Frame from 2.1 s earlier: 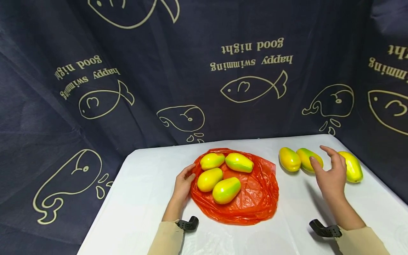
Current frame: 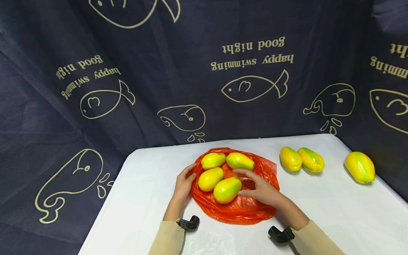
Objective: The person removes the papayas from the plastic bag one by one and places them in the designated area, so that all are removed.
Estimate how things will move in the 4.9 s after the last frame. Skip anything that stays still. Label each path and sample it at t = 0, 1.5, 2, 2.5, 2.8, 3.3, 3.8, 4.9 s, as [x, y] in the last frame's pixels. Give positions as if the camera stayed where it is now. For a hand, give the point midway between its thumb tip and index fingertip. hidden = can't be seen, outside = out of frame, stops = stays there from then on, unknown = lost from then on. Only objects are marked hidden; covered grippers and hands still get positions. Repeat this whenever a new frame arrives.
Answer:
large yellow-green papaya: [227, 191] [226, 193] [230, 190] [236, 187] [243, 182] [263, 175] [277, 174] [304, 177]
right hand: [236, 183] [232, 187] [235, 185] [243, 181] [252, 177] [274, 171] [289, 170] [316, 173]

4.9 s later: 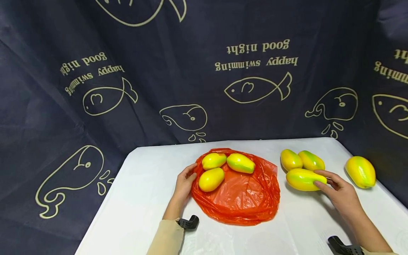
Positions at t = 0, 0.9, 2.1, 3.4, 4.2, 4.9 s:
large yellow-green papaya: [305, 180] [312, 182] [316, 185] stops
right hand: [317, 176] [323, 178] [324, 173] [279, 159] [272, 163] [266, 169]

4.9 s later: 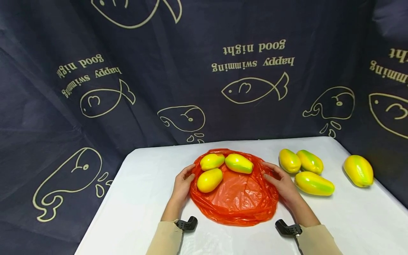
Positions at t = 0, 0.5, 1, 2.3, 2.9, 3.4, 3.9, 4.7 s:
left hand: [195, 170] [194, 170] [193, 164] [208, 168] [209, 173] [210, 176] stops

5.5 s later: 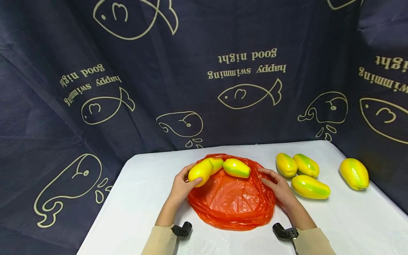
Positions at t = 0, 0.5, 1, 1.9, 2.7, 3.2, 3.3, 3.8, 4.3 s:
small yellow papaya: [200, 173] [190, 168] [179, 167] [173, 173] stops
left hand: [199, 171] [190, 167] [178, 166] [172, 171] [173, 172] [174, 171] [174, 170] [175, 164] [190, 155]

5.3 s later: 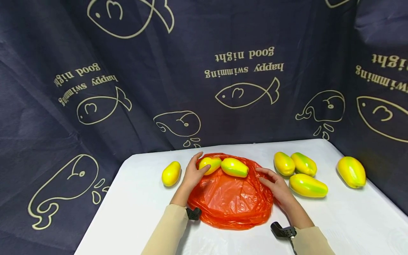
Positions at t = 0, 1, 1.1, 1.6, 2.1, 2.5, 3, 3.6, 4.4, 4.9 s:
small yellow-green papaya: [210, 166] [210, 166] [209, 166] [208, 167] [207, 163] [203, 163] [195, 161] [171, 158] [155, 165] [155, 169]
left hand: [207, 159] [208, 165] [208, 165] [206, 164] [203, 162] [198, 162] [188, 161] [166, 161] [151, 168] [151, 171]

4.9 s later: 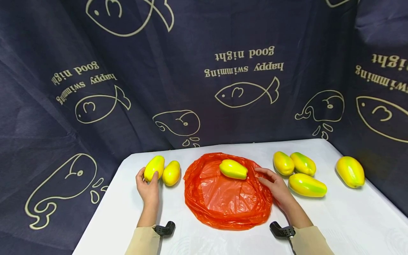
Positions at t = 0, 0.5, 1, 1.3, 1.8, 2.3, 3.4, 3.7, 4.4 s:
left hand: [150, 171] [153, 174] [154, 174] [153, 174] [152, 170] [155, 161] [210, 156] [217, 159] [226, 160]

